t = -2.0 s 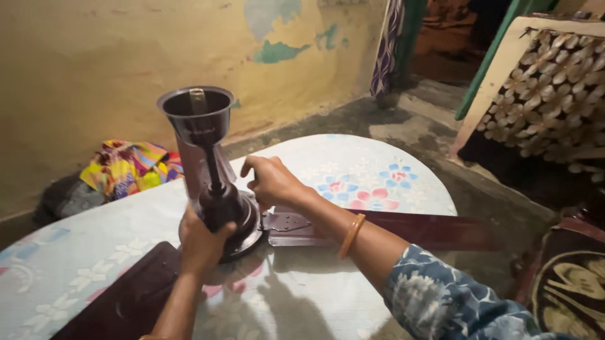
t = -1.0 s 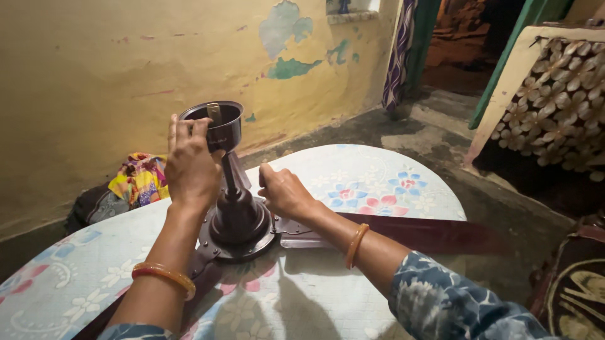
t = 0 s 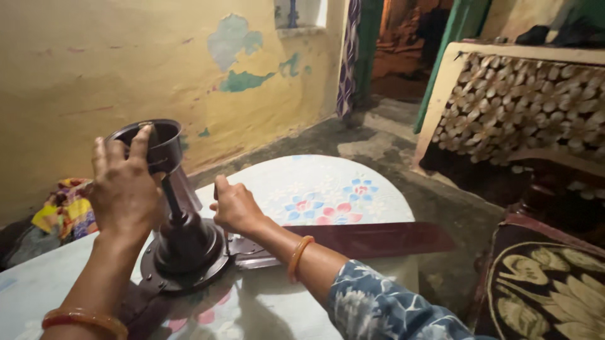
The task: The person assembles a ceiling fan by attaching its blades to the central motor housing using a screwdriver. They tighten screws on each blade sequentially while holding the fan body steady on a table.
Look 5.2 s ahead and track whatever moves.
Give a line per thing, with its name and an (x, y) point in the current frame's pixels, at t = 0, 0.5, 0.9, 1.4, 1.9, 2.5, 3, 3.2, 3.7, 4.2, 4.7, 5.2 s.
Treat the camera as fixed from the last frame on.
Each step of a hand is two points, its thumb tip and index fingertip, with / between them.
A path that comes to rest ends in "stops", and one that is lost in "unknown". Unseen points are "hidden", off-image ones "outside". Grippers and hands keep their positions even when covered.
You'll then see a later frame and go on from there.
dark brown ceiling fan: (184, 246) (181, 250) (179, 250) (178, 250) (179, 251) (179, 250) (176, 252) (173, 254) (169, 262) stops
screwdriver with black and orange handle: (225, 227) (223, 229) (220, 230) (228, 225) (219, 229) (225, 229) (229, 229) (228, 230) (233, 239) (224, 243) (216, 239) (221, 236)
left hand: (162, 175)/(147, 127) (161, 180)/(141, 127) (148, 178)/(143, 126) (146, 179)/(144, 128) (159, 180)/(148, 128) (153, 181)/(145, 127) (154, 180)/(145, 126) (150, 182)/(143, 127) (170, 164)/(139, 131) stops
right hand: (217, 206)/(220, 195) (226, 217)/(215, 214) (217, 218)/(219, 221) (223, 216)/(236, 213) (218, 219)/(222, 220) (225, 229)/(226, 218) (227, 228)/(235, 218) (223, 229)/(228, 217) (241, 239)/(232, 232) (232, 239)/(225, 237) (223, 238)/(215, 234) (222, 235)/(223, 228)

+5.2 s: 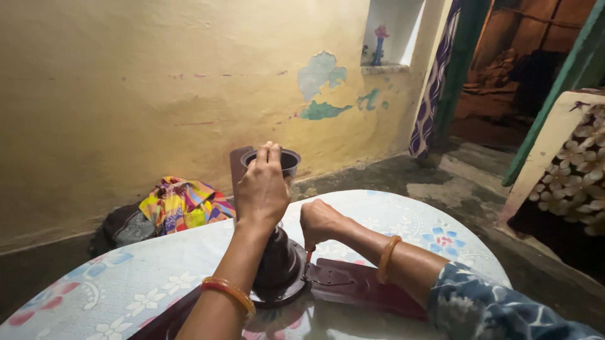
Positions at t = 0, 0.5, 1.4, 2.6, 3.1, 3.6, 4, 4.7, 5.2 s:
left hand: (287, 177)/(275, 145) (284, 179)/(271, 145) (281, 182)/(270, 145) (279, 185)/(270, 144) (279, 188)/(272, 147) (283, 186)/(277, 148) (284, 188)/(281, 150) (270, 188)/(268, 147) (266, 187)/(268, 146)
right hand: (311, 248)/(313, 241) (327, 251)/(318, 251) (322, 250)/(317, 248) (316, 246)/(311, 244) (320, 244)/(316, 246) (310, 244)/(306, 246) (314, 249)/(308, 247) stops

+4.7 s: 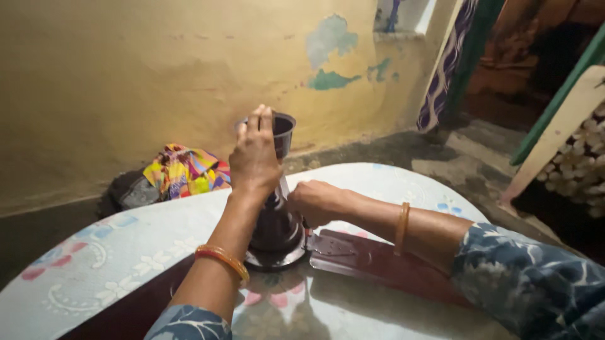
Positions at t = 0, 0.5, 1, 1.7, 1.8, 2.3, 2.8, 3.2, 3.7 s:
screwdriver with black and orange handle: (306, 225) (307, 221) (304, 225) (307, 223) (307, 223) (318, 225) (329, 213) (323, 218) (320, 219)
right hand: (308, 220)/(301, 221) (309, 219)/(305, 219) (304, 222)/(305, 220) (315, 224)/(307, 222) (315, 223)/(307, 221) (323, 226)/(322, 224) (339, 215)/(330, 208) (331, 218)/(324, 215) (328, 218)/(322, 216)

